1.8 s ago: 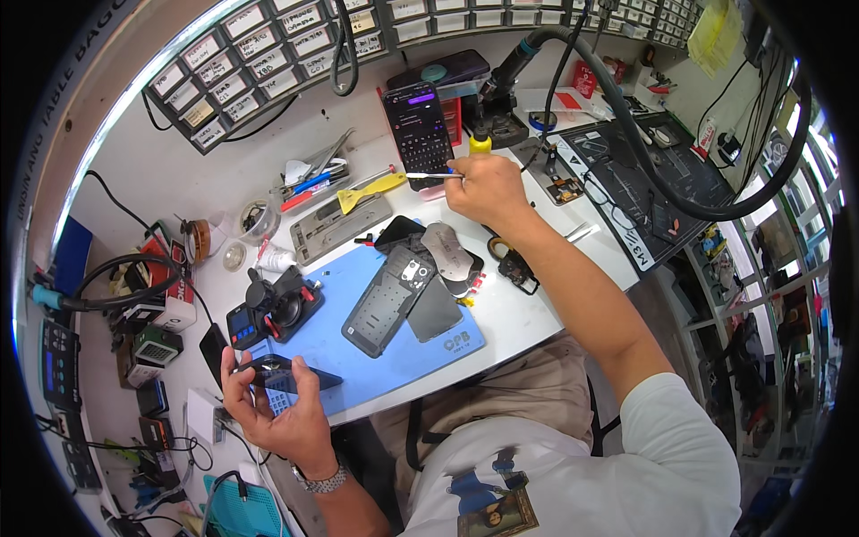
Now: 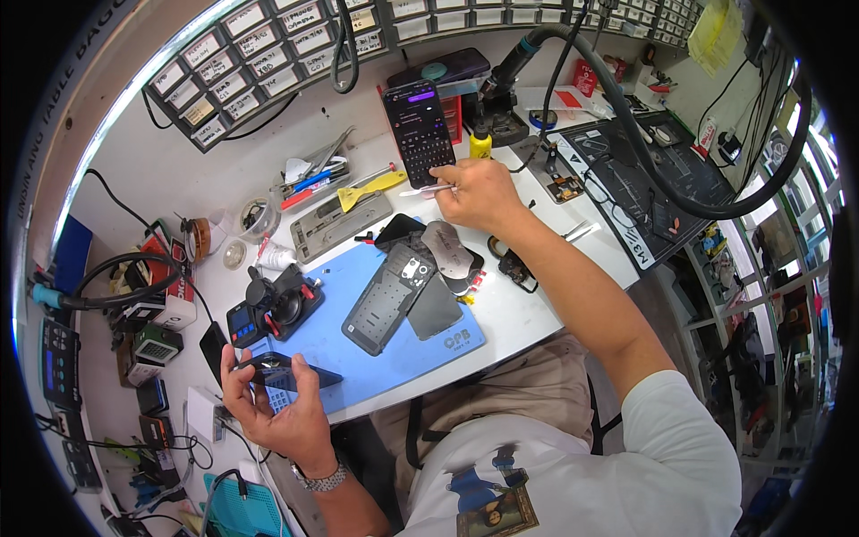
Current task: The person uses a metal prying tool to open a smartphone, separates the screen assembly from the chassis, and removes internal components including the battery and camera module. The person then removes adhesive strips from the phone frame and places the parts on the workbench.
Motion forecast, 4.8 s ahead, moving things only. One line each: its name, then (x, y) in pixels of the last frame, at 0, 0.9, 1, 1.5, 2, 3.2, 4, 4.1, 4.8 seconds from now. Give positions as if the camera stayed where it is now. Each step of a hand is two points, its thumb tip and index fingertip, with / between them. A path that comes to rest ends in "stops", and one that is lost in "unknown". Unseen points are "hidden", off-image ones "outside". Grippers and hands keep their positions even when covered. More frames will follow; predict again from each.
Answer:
thin metal prying tool: (438, 188) (439, 179) (440, 173) (446, 168) (446, 157) (448, 168) (445, 178) (446, 178) (448, 169)
right hand: (441, 188)/(434, 170) (443, 176)/(429, 156) (447, 172)/(434, 152) (452, 166)/(447, 151) (448, 151)/(443, 128) (453, 168)/(445, 151) (448, 180)/(450, 174) (448, 179)/(452, 174) (454, 172)/(448, 156)

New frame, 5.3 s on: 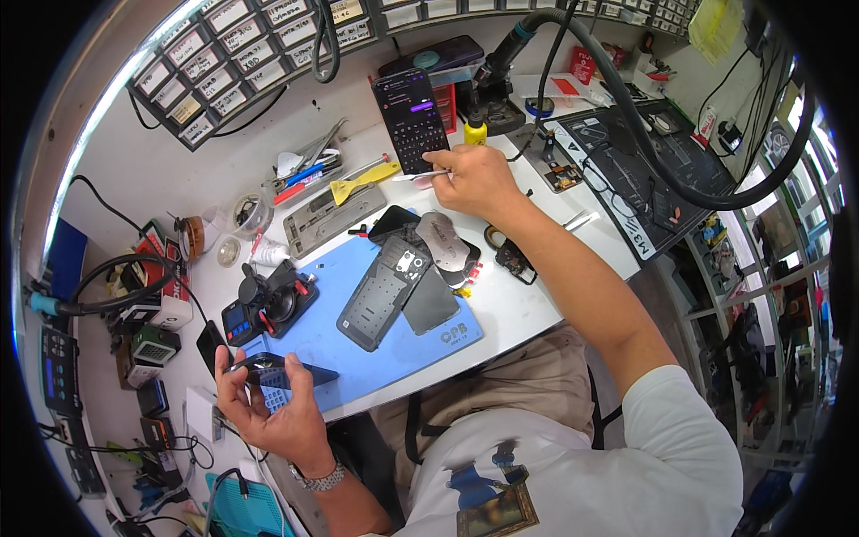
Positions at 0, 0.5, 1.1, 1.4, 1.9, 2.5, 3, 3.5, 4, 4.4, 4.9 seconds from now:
black smartphone: (279, 372) (279, 372) (278, 371) (279, 370) (281, 369) (278, 367) (280, 368) (280, 367) (273, 368) (277, 368) (315, 342)
thin metal prying tool: (435, 173) (431, 179) (440, 159) (441, 156) (454, 147) (371, 305) (360, 330) (337, 305) (328, 301) (373, 284) (302, 293)
right hand: (443, 174)/(428, 155) (434, 177)/(412, 154) (446, 160)/(435, 139) (449, 155)/(438, 134) (447, 132)/(443, 119) (329, 322)/(326, 313) (313, 348)/(311, 343) (306, 326)/(314, 315) (300, 324)/(309, 312) (336, 315)/(328, 305) (330, 328)/(331, 321)

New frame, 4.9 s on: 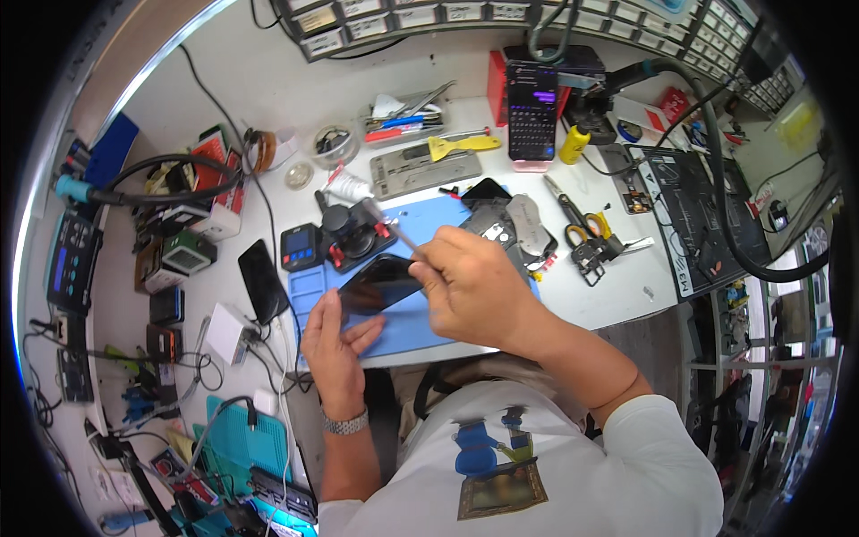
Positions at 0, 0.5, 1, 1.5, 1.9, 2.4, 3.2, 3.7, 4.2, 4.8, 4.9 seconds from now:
black smartphone: (377, 286) (377, 269) (408, 255) (409, 254) (408, 258) (419, 264) hidden hidden (444, 264) (448, 267) (450, 268)
thin metal prying tool: (400, 235) (392, 229) (513, 241) (507, 262) (475, 322) (524, 247) hidden hidden (539, 291) (529, 295) (526, 300)
left hand: (328, 297)/(336, 291) (407, 276)/(347, 225) (424, 272)/(392, 214) (426, 270)/(394, 214) (435, 266)/(397, 219) (430, 277)/(405, 225) (420, 271)/(378, 211) (421, 272)/(388, 204) (443, 283)/(439, 228) (445, 281)/(446, 229) (451, 278)/(448, 229)
right hand: (419, 276)/(422, 270) (394, 260)/(406, 263) (462, 241)/(470, 230) (449, 254)/(455, 244) (444, 270)/(447, 274) (451, 251)/(464, 252) (436, 273)/(439, 231) (480, 258)/(487, 213) (492, 272)/(505, 283) (482, 271)/(493, 282) (481, 273)/(491, 281)

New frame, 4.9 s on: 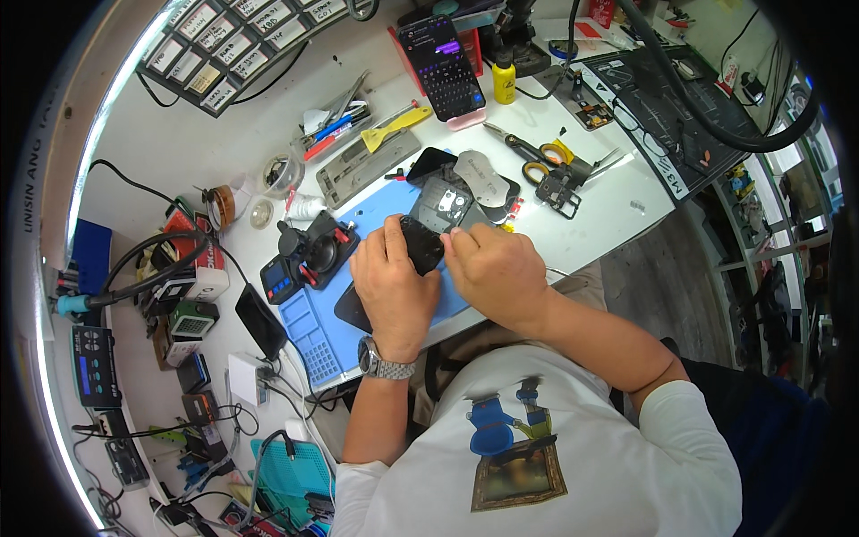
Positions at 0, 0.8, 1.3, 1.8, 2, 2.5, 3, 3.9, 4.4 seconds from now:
black smartphone: (416, 250) (418, 247) (422, 247) (424, 246) (427, 244) (423, 248) (415, 253) (405, 256) (389, 269)
thin metal prying tool: (503, 256) (501, 252) (506, 239) (509, 235) (468, 229) (461, 230) (466, 229) (430, 232) (452, 191)
left hand: (422, 259)/(398, 213) (426, 250)/(401, 213) (423, 254)/(402, 212) (424, 261)/(404, 211) (425, 263)/(406, 211) (424, 267)/(404, 214) (423, 266)/(394, 218) (422, 264)/(379, 220) (418, 271)/(359, 231)
right hand: (446, 244)/(461, 249) (444, 246)/(457, 248) (448, 242)/(461, 244) (447, 240)/(462, 242) (450, 234)/(468, 237) (457, 230)/(470, 225) (447, 239)/(468, 242) (441, 243)/(451, 230) (424, 242)/(429, 236)

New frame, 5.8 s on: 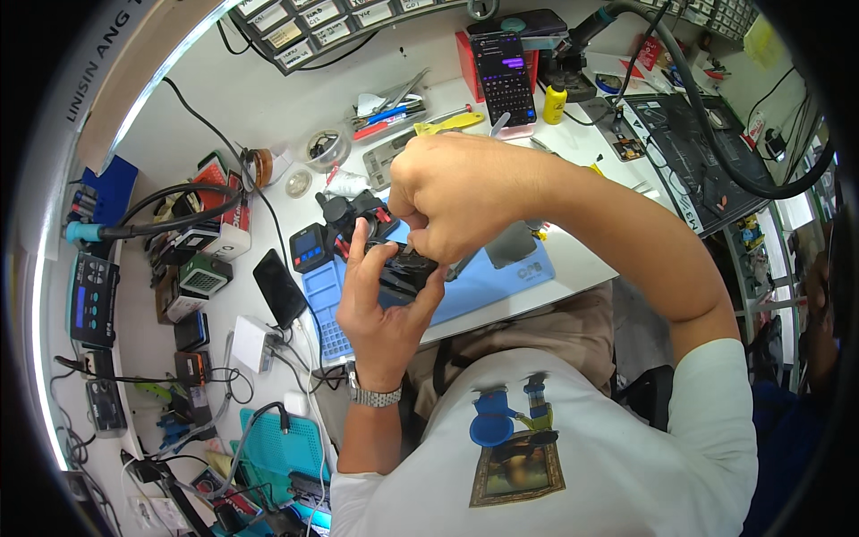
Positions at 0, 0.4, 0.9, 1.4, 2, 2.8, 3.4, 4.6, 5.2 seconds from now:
black smartphone: (405, 270) (391, 271) (370, 268) (385, 266) (394, 269) (380, 262) (385, 252) (405, 266) (387, 263)
thin metal prying tool: (456, 184) (425, 205) (448, 198) (492, 253) (473, 198) (464, 213) (481, 248) (449, 196) (469, 207)
left hand: (439, 270)/(393, 242) (426, 271)/(379, 253) (402, 263)/(358, 253) (416, 256)/(370, 246) (419, 264)/(380, 249) (412, 257)/(368, 244) (415, 246)/(367, 230) (439, 265)/(371, 236) (423, 265)/(349, 244)
right hand: (430, 234)/(445, 225) (414, 240)/(428, 229) (462, 207)/(423, 206) (446, 254)/(421, 226) (421, 233)/(422, 236) (425, 231)/(432, 225) (429, 248)/(440, 241) (412, 208)/(430, 211) (428, 223)/(446, 225)

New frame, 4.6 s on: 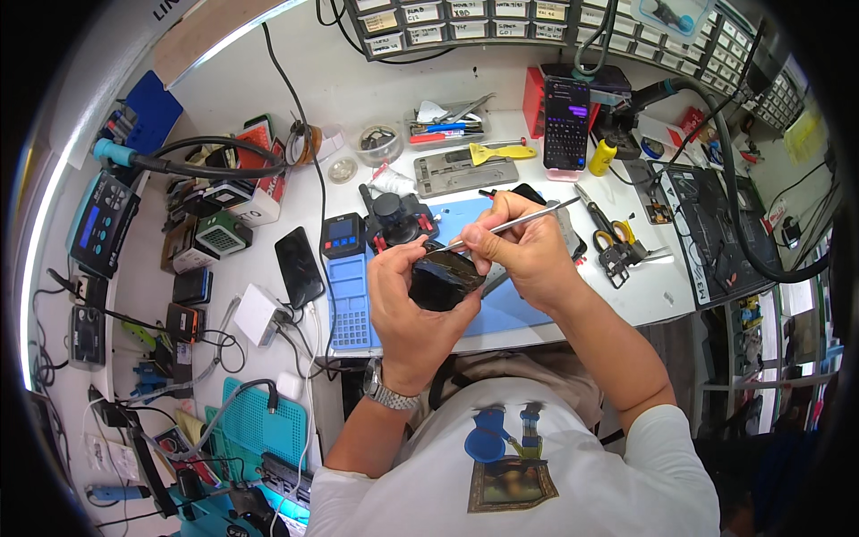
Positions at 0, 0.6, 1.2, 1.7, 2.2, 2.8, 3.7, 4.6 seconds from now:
black smartphone: (444, 281) (425, 274) (407, 274) (418, 275) (448, 287) (425, 280) (396, 274) (403, 274)
thin metal prying tool: (505, 226) (519, 240) (493, 226) (522, 252) (477, 259) (499, 330) (525, 280) (484, 272)
left hand: (474, 288)/(421, 245) (457, 283)/(394, 246) (439, 289)/(376, 250) (447, 288)/(382, 254) (473, 310)/(425, 252) (423, 272)/(419, 260) (440, 293)/(349, 251) (435, 296)/(352, 228)
right hand: (469, 229)/(483, 235) (478, 246)/(493, 252) (452, 240)/(468, 246) (477, 251)/(483, 251) (461, 268)/(467, 270) (465, 308)/(470, 298) (486, 286)/(484, 278) (455, 276)/(463, 275)

